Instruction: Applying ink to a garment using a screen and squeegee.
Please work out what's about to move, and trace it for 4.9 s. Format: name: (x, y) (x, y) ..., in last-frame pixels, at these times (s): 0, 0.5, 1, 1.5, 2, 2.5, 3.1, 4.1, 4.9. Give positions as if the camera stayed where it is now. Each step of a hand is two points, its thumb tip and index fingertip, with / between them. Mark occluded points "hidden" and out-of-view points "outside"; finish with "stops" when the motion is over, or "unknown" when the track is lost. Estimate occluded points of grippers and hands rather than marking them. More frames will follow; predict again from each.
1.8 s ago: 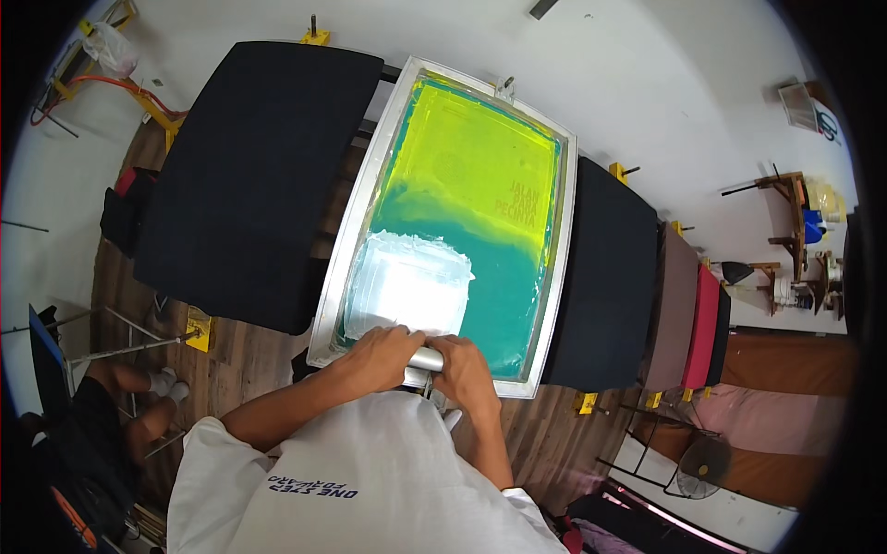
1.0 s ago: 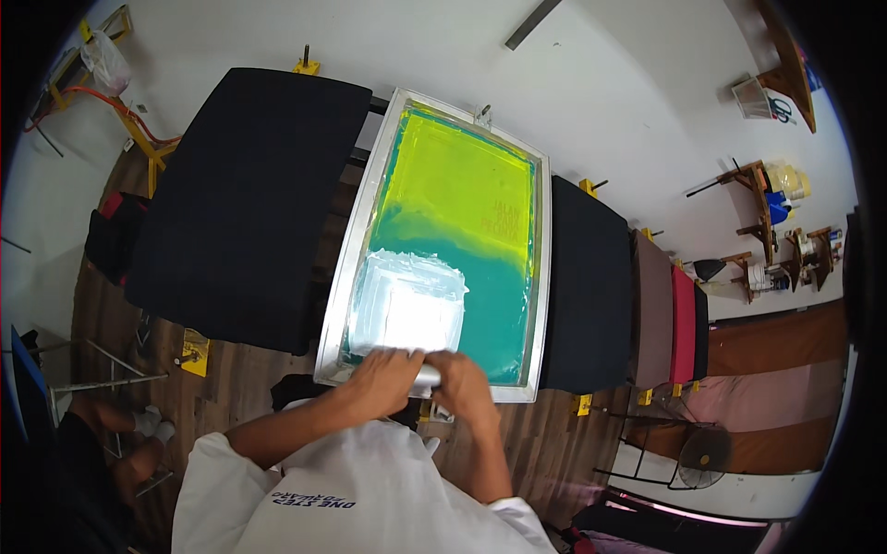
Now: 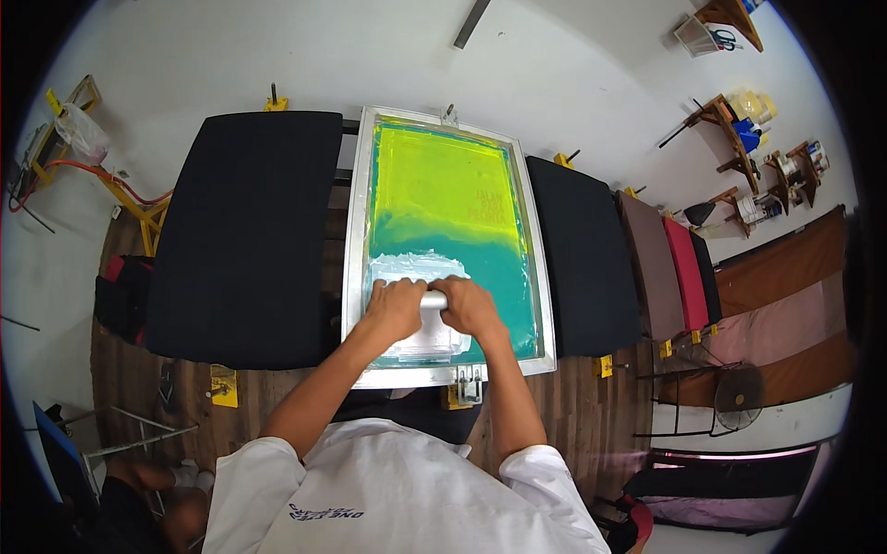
aluminum-handled squeegee: (428, 299) (435, 353) (441, 349) (430, 298) (426, 329) (419, 365) (442, 361) (423, 308) (424, 359)
left hand: (408, 309)/(419, 296) (417, 362)/(429, 345) (422, 359)/(440, 336) (412, 304)/(425, 290) (409, 340)/(422, 316) (397, 379)/(415, 354) (426, 379)/(440, 351) (399, 319)/(418, 299) (405, 375)/(417, 351)
right hand: (446, 310)/(431, 291) (456, 362)/(439, 339) (462, 360)/(449, 334) (448, 306)/(434, 286) (446, 338)/(432, 318) (439, 375)/(426, 353) (465, 380)/(450, 348) (440, 321)/(431, 302) (443, 377)/(431, 350)

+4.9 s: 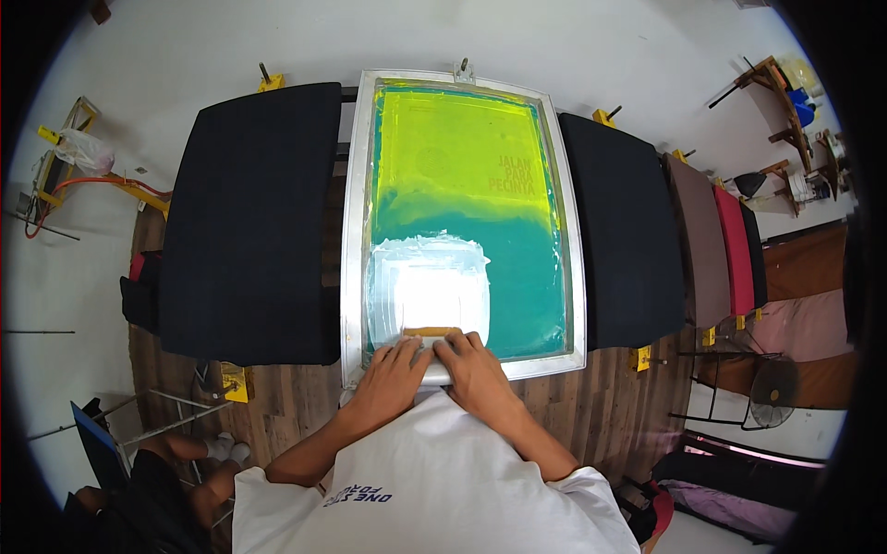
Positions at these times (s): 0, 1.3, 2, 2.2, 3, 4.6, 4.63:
aluminum-handled squeegee: (432, 355) (430, 351) (431, 317) (430, 339) (432, 337) (436, 304) (437, 297)
left hand: (411, 373)/(425, 346) (403, 374)/(424, 342) (404, 343)/(421, 312) (401, 364)/(422, 333) (405, 362)/(424, 331) (411, 314)/(434, 289) (410, 314)/(433, 286)
right hand: (454, 374)/(441, 345) (450, 369)/(438, 341) (448, 339)/(437, 314) (447, 360)/(437, 333) (448, 356)/(437, 333) (460, 316)/(449, 295) (458, 315)/(445, 292)

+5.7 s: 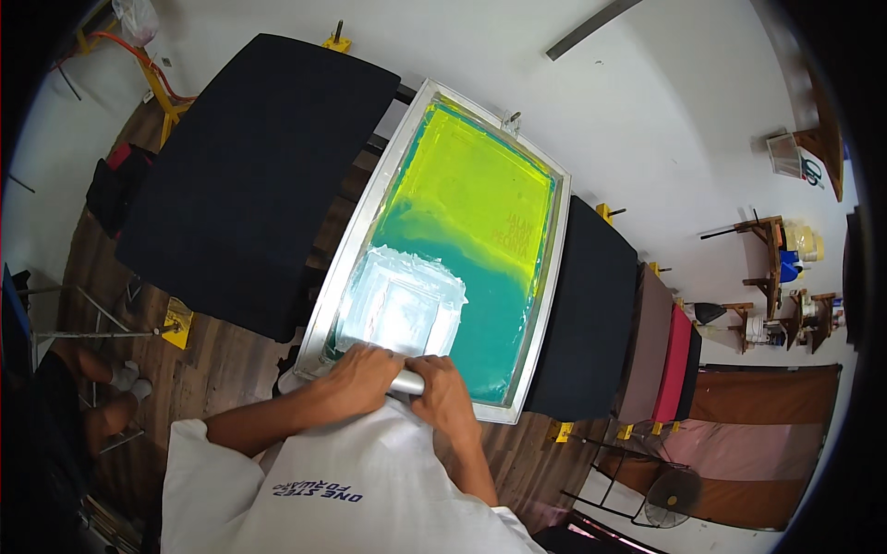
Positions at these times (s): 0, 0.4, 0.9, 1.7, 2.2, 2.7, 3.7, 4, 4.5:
aluminum-handled squeegee: (402, 378) (409, 330) (419, 313) (405, 321) (408, 316) (402, 313) (387, 341) (397, 335) (400, 349)
left hand: (378, 380)/(393, 366) (382, 343)/(409, 320) (393, 321)/(415, 306) (376, 330)/(402, 312) (385, 322)/(407, 309) (381, 310)/(411, 296) (346, 349)/(388, 329) (367, 340)/(398, 324) (380, 355)/(406, 337)
right hand: (418, 393)/(409, 360) (423, 360)/(419, 321) (433, 337)/(427, 305) (420, 350)/(415, 314) (422, 338)/(416, 312) (412, 329)/(416, 306) (392, 363)/(400, 337) (409, 362)/(409, 326) (410, 382)/(414, 338)

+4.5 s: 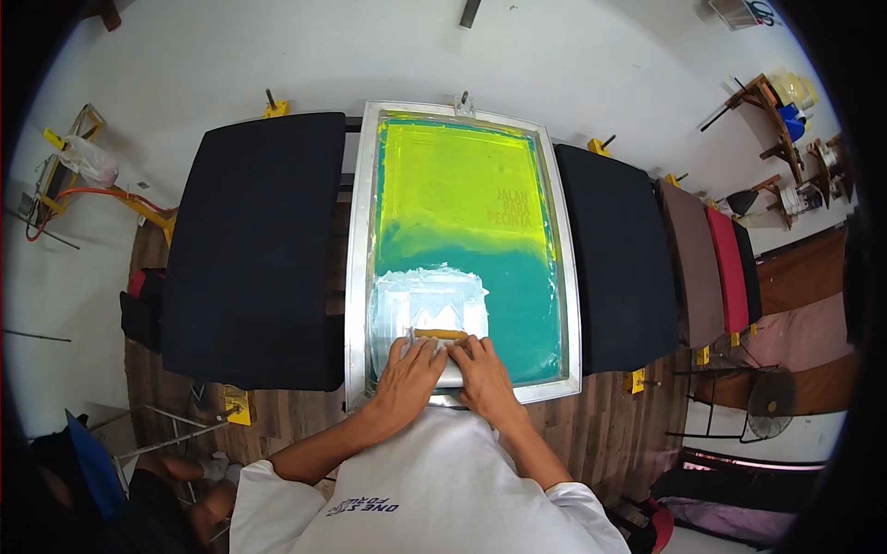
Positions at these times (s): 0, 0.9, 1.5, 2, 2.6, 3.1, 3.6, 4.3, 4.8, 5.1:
aluminum-handled squeegee: (441, 359) (399, 313) (411, 381) (412, 345) (421, 312) (438, 313) (457, 309) (452, 353) (428, 277) (423, 319)
left hand: (423, 371)/(441, 346) (375, 320)/(395, 308) (391, 393)/(407, 369) (379, 364)/(406, 335) (395, 324)/(416, 300) (412, 321)/(435, 300) (432, 312)/(451, 306) (422, 354)/(442, 349) (403, 291)/(417, 278) (398, 326)/(419, 311)
right hand: (462, 386)/(449, 344) (423, 326)/(412, 308) (436, 385)/(422, 368) (422, 355)/(422, 338) (441, 321)/(430, 303) (458, 323)/(443, 299) (473, 327)/(467, 306) (469, 368)/(459, 343) (450, 292)/(439, 278) (446, 331)/(435, 311)

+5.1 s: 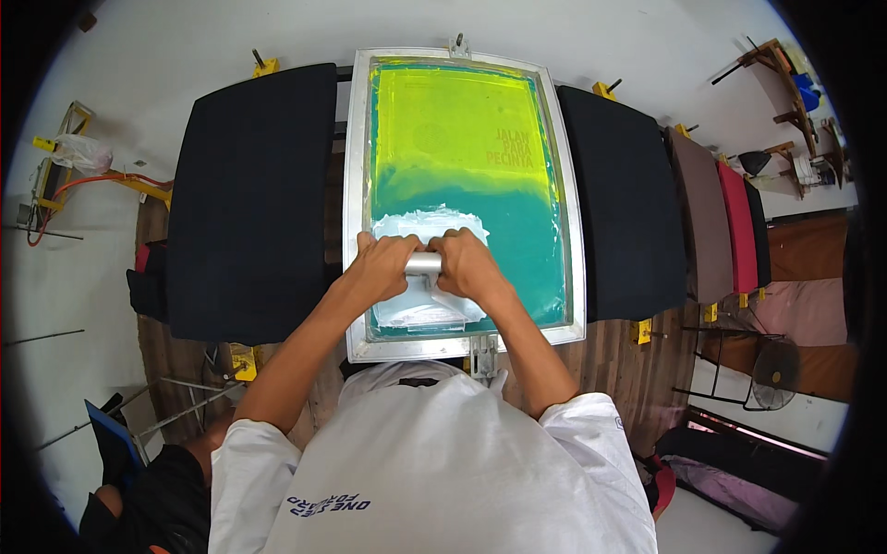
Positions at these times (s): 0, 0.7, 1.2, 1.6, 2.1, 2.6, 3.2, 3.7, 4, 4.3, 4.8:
aluminum-handled squeegee: (421, 263) (436, 264) (441, 297) (438, 315) (433, 281) (422, 262) (420, 281) (425, 275) (432, 309) (431, 301) (434, 332)
left hand: (395, 272)/(417, 255) (412, 275)/(433, 262) (412, 308)/(433, 287) (414, 327)/(432, 301) (407, 297)/(428, 272) (401, 275)/(422, 254) (395, 296)/(421, 268) (402, 283)/(425, 259) (404, 325)/(428, 299) (410, 313)/(428, 300) (405, 347)/(427, 316)
right hand: (445, 276)/(433, 255) (463, 277)/(449, 259) (465, 310)/(445, 285) (462, 332)/(446, 300) (459, 301)/(440, 270) (447, 274)/(435, 255) (443, 297)/(432, 273) (449, 286)/(440, 262) (452, 327)/(443, 298) (456, 316)/(445, 300) (459, 344)/(442, 316)

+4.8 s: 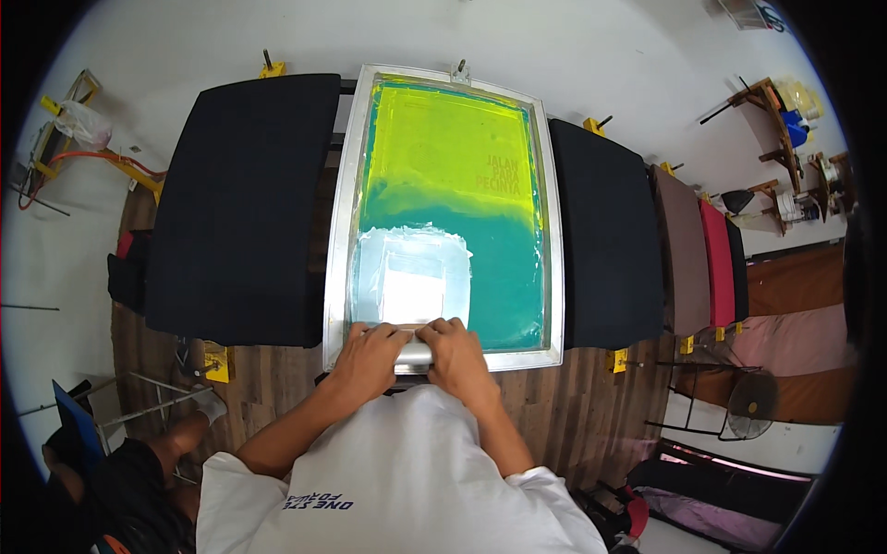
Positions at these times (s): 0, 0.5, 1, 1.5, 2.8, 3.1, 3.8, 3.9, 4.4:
aluminum-handled squeegee: (412, 348) (405, 347) (398, 338) (398, 335) (408, 340) (408, 274) (407, 322) (407, 332) (412, 347)
left hand: (382, 360)/(406, 330) (375, 353)/(404, 325) (370, 353)/(401, 323) (371, 348)/(402, 318) (374, 357)/(404, 330) (387, 279)/(407, 263) (383, 333)/(404, 310) (382, 348)/(403, 321) (381, 363)/(405, 334)
right hand: (436, 361)/(421, 331) (429, 357)/(420, 329) (420, 350)/(416, 322) (420, 341)/(414, 325) (423, 353)/(417, 332) (432, 287)/(423, 267) (426, 341)/(421, 311) (427, 354)/(420, 320) (433, 372)/(428, 330)

